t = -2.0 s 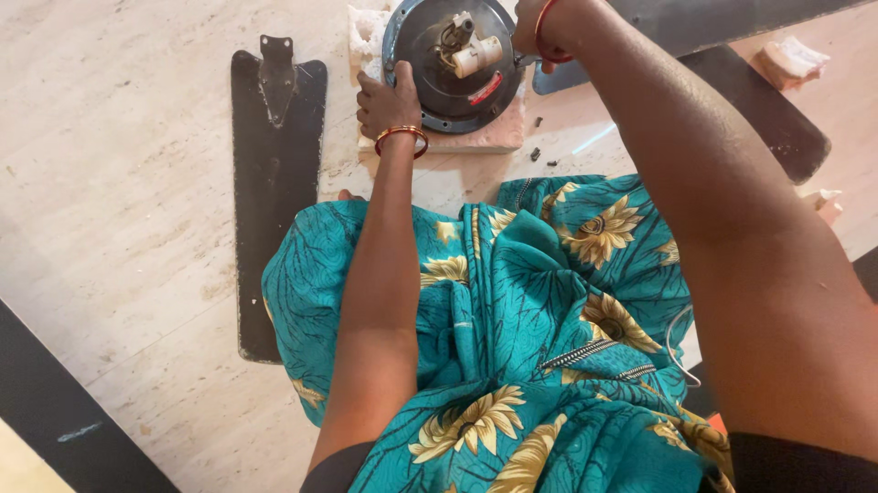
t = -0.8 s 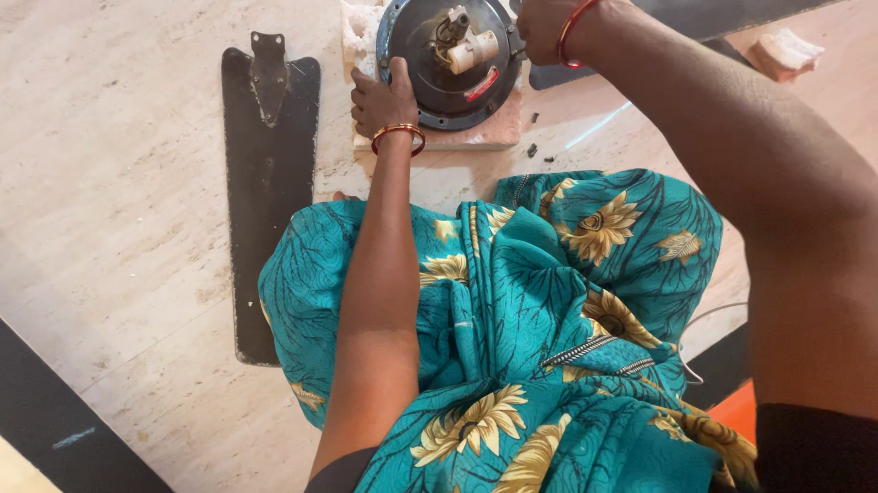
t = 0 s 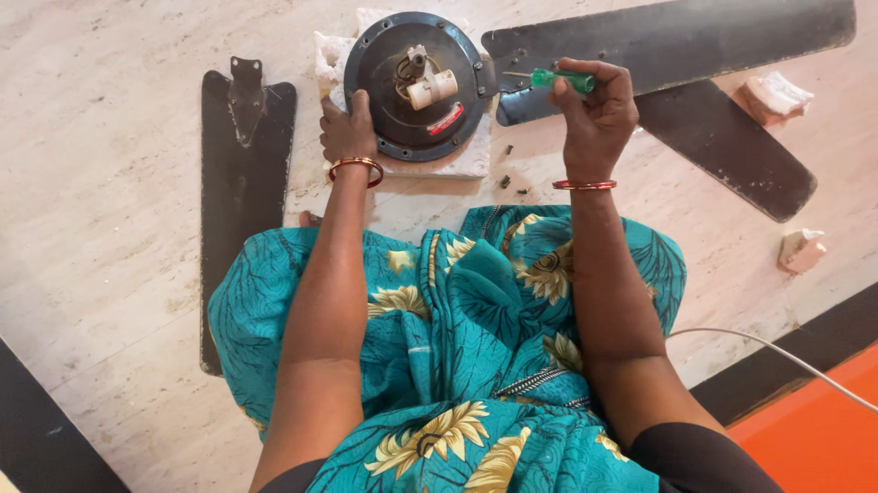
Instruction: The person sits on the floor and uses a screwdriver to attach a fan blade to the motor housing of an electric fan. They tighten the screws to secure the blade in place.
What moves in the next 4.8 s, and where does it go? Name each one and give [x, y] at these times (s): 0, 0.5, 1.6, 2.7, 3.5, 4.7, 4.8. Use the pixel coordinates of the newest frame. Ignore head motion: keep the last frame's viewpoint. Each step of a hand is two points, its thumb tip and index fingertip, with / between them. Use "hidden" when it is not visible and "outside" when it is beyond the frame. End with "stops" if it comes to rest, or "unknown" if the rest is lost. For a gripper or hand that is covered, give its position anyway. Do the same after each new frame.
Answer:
green-handled screwdriver: [551, 79] [554, 78] [550, 71] [550, 59] [527, 61] [509, 48] [511, 49]
right hand: [558, 82]/[576, 68] [541, 85]/[560, 69] [521, 85]/[536, 60] [526, 59]/[531, 55] [547, 12]/[561, 23] [490, 46]/[513, 19] [504, 41]/[520, 18]

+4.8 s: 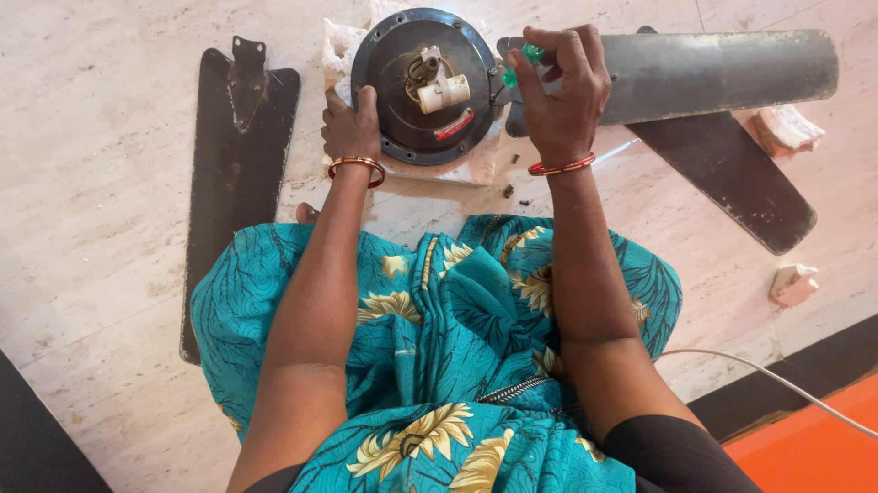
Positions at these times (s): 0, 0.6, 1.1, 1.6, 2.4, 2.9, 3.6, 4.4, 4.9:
green-handled screwdriver: [517, 68] [523, 57] [527, 60] [520, 66] [448, 218] stops
right hand: [510, 53]/[527, 32] [502, 67]/[528, 27] [518, 48]/[540, 23] [518, 57]/[535, 28] [507, 99]/[503, 86] [495, 99]/[501, 86] [492, 101]/[506, 100] [493, 102]/[500, 94] [493, 104]/[502, 90]

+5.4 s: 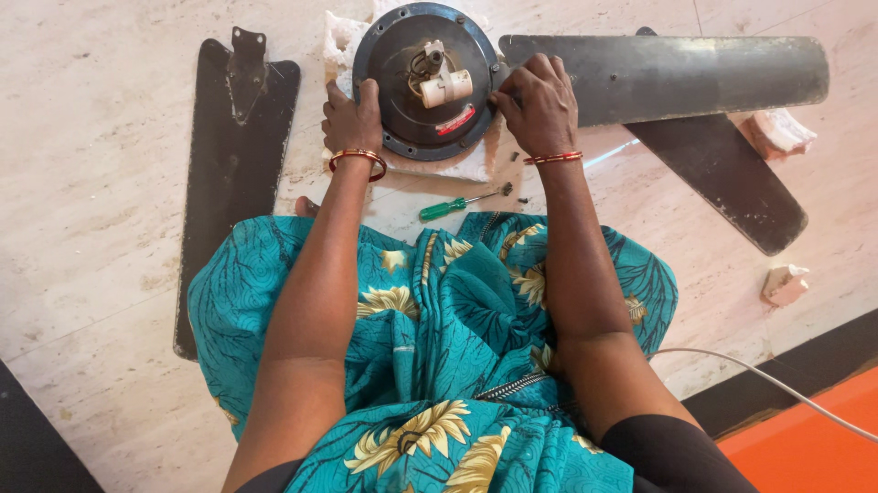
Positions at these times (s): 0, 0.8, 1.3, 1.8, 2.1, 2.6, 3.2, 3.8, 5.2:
left hand: [371, 81]/[330, 83] [370, 81]/[329, 83] [368, 81]/[328, 82] [369, 80]/[327, 81] [368, 81]/[326, 82] [367, 81]/[325, 82] [368, 79]/[326, 78] [365, 81]/[325, 80] [442, 200]/[441, 180]
right hand: [493, 95]/[507, 92] [498, 104]/[498, 88] [491, 102]/[504, 88] [494, 100]/[497, 86] [495, 102]/[498, 87] [498, 106]/[496, 87] [495, 99]/[496, 84] [538, 86]/[539, 74] [466, 195]/[460, 183]

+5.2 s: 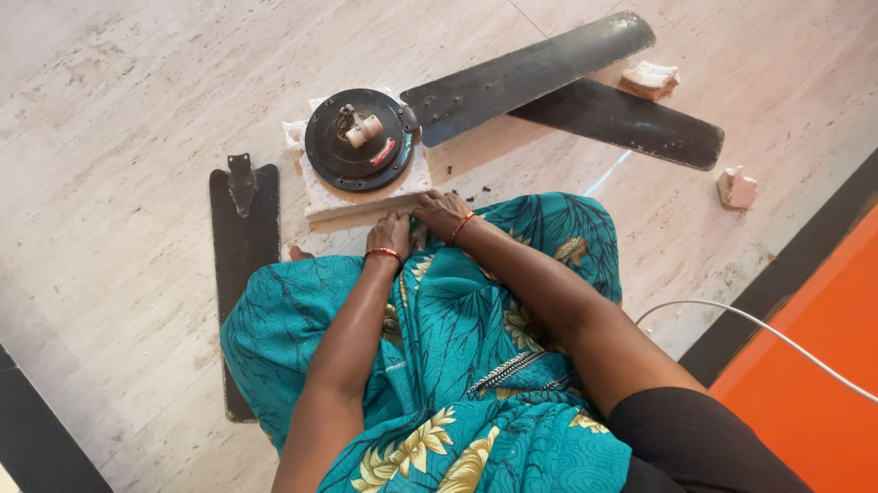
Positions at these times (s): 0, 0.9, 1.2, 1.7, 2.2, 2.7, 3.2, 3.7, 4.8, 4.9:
green-handled screwdriver: hidden [391, 220] [407, 193] [403, 87] [385, 88] [376, 94] [371, 99] [372, 94] [380, 86] [383, 87]
round black fan motor housing: [358, 140] [358, 140] [358, 140] [358, 140] [325, 156] stops
left hand: [412, 236]/[405, 220] [377, 210]/[373, 201] [292, 213]/[296, 203] [296, 212]/[281, 203] [311, 210]/[273, 189] [309, 209]/[276, 191] [309, 203]/[275, 188] stops
right hand: [426, 222]/[419, 216] [402, 232]/[405, 220] [407, 207]/[411, 167] [400, 94]/[404, 60] [378, 93]/[385, 60] [372, 97]/[366, 65] [367, 50]/[367, 81] [366, 49]/[382, 63] [379, 89]/[382, 70] [387, 90]/[384, 71]

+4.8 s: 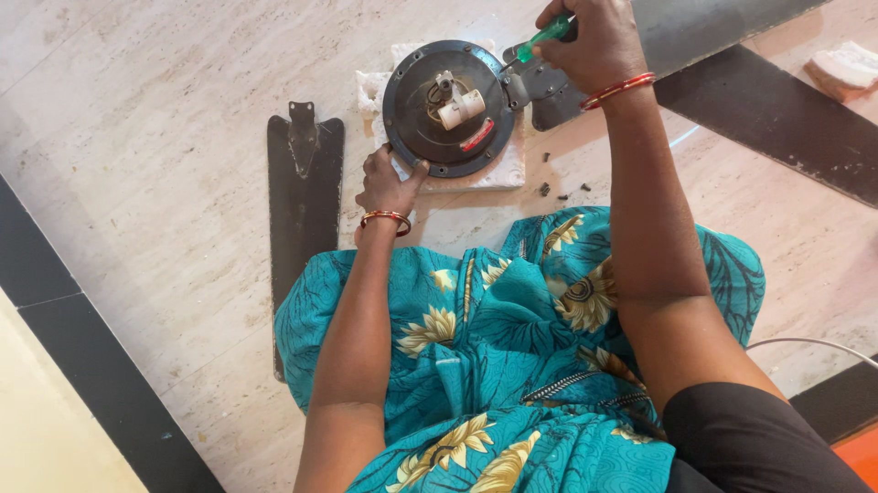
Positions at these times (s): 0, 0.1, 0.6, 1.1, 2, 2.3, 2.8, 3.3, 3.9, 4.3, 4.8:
green-handled screwdriver: [536, 44] [540, 45] [550, 42] [548, 42] [523, 53] [526, 50] [516, 60] [525, 48] stops
right hand: [538, 50]/[547, 27] [546, 52]/[550, 27] [555, 36]/[565, 16] [543, 21]/[566, 22] [518, 48]/[510, 21] [525, 39]/[538, 19] [507, 47]/[508, 37] [515, 56]/[528, 22] [513, 43]/[534, 12] [518, 41]/[538, 12] [518, 40]/[539, 18]

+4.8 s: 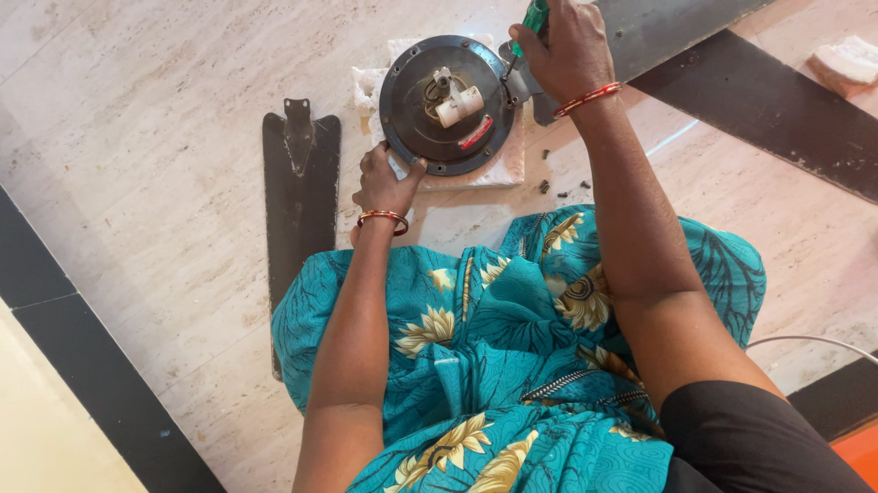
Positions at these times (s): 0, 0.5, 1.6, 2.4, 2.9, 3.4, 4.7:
green-handled screwdriver: [524, 37] [529, 41] [522, 61] [531, 89] [545, 78] [532, 66] [519, 70]
right hand: [517, 32]/[538, 9] [507, 42]/[539, 18] [521, 35]/[539, 32] [536, 92]/[534, 75] [552, 73]/[573, 48] [536, 66]/[554, 41] [533, 63]/[531, 28]

